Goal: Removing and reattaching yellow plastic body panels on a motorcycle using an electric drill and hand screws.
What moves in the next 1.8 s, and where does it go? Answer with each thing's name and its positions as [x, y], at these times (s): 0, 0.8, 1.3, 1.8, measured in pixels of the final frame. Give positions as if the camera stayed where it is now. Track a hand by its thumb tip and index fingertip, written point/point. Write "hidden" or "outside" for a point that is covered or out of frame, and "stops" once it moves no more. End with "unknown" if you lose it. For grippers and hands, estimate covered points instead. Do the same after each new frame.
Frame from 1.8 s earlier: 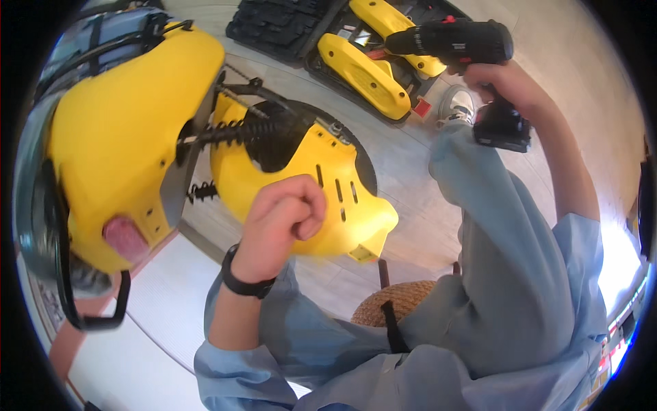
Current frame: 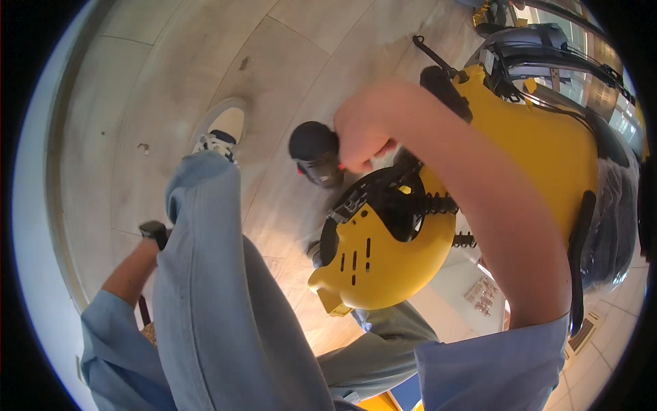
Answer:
black cordless electric drill: [318, 160] [337, 174] stops
left hand: [218, 394]/[213, 379] [332, 279]/[328, 271] stops
right hand: [374, 163]/[378, 155] [378, 180]/[381, 174] [371, 182]/[374, 177] [372, 180]/[373, 175]

